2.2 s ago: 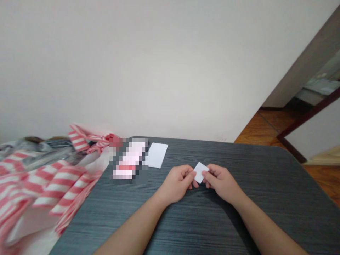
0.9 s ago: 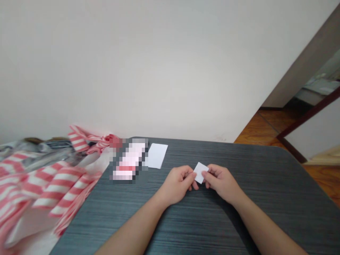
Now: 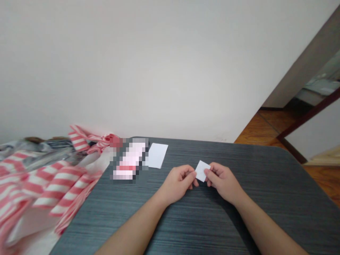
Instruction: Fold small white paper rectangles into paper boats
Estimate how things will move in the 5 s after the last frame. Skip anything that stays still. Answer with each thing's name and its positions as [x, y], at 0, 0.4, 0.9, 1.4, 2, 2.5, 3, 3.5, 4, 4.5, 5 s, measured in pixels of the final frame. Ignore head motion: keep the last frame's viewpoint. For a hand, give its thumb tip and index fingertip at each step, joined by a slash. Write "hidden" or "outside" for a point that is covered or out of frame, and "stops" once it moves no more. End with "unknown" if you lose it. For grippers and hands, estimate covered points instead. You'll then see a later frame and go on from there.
folded white paper: [202, 171] [202, 171] [198, 172] [198, 178] [196, 176] stops
left hand: [198, 174]/[197, 181] [197, 173]/[197, 179] [194, 166]/[199, 178] [195, 175]/[195, 181] [196, 170]/[195, 175] [197, 174]/[199, 181] [198, 174]/[200, 180] [198, 173]/[199, 182] stops
right hand: [204, 171]/[207, 179] [203, 172]/[203, 175] [202, 178]/[197, 176] [204, 175]/[200, 174] [204, 176]/[198, 177] [202, 175]/[203, 180] [203, 174]/[201, 176] [204, 173]/[203, 179] [203, 173]/[204, 180] [206, 172]/[202, 178] [204, 173]/[204, 182]

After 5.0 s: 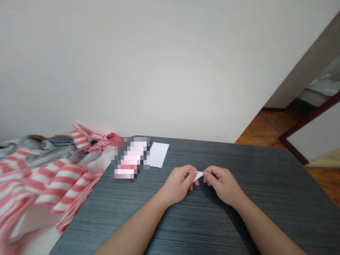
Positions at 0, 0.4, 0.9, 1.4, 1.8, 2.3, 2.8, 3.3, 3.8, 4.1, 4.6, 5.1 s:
left hand: [197, 172]/[199, 182] [198, 174]/[199, 182] [198, 173]/[199, 182] [198, 173]/[199, 184] [201, 178]/[200, 179] [200, 177]/[199, 184] stops

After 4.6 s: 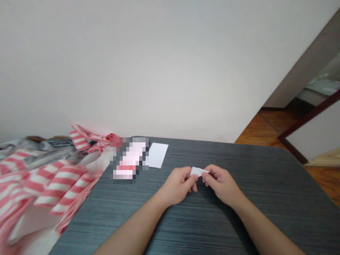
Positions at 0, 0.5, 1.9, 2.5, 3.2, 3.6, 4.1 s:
folded white paper: [198, 171] [197, 171] [196, 178] [195, 179] [200, 180] stops
left hand: [198, 176]/[196, 188] [198, 176]/[196, 187] [197, 173]/[195, 181] [193, 166]/[200, 178] [200, 178]/[202, 180] [200, 178]/[201, 180] [199, 178]/[194, 181]
right hand: [203, 174]/[204, 180] [205, 171]/[205, 179] [206, 169]/[204, 176] [205, 173]/[204, 180] [204, 174]/[201, 175] [202, 175]/[198, 174] [201, 175]/[203, 180]

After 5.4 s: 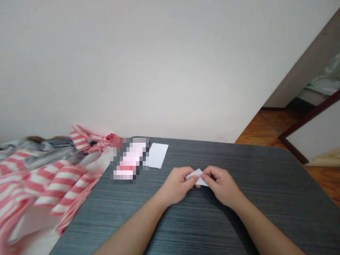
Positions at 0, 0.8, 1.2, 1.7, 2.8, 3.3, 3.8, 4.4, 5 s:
left hand: [198, 176]/[199, 185] [196, 171]/[199, 183] [199, 174]/[198, 182] [197, 172]/[192, 183] [199, 178]/[199, 184] [198, 177]/[198, 184] [199, 176]/[200, 186] [199, 176]/[200, 184] [199, 174]/[197, 183]
right hand: [202, 175]/[203, 183] [204, 174]/[203, 180] [204, 177]/[206, 186] [201, 188]/[200, 182] [203, 177]/[203, 181] stops

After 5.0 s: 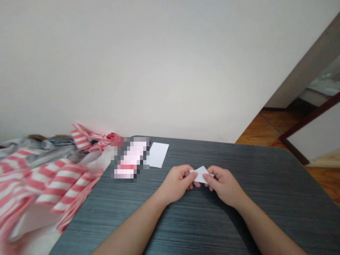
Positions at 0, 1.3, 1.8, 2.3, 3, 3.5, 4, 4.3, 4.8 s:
folded white paper: [201, 175] [200, 171] [200, 167] [196, 172] [198, 175] [197, 176] [196, 173] stops
left hand: [199, 173]/[197, 182] [195, 168]/[193, 177] [197, 170]/[197, 172] [197, 173]/[195, 180] [198, 172]/[197, 179] [198, 172]/[197, 182] [201, 179]/[202, 180] [199, 176]/[200, 183] [198, 174]/[199, 181]
right hand: [204, 176]/[205, 183] [207, 172]/[208, 180] [207, 170]/[205, 174] [205, 174]/[200, 172] [204, 177]/[201, 172] [204, 181]/[201, 181] [206, 173]/[205, 178] [205, 174]/[205, 178] [204, 174]/[202, 172]

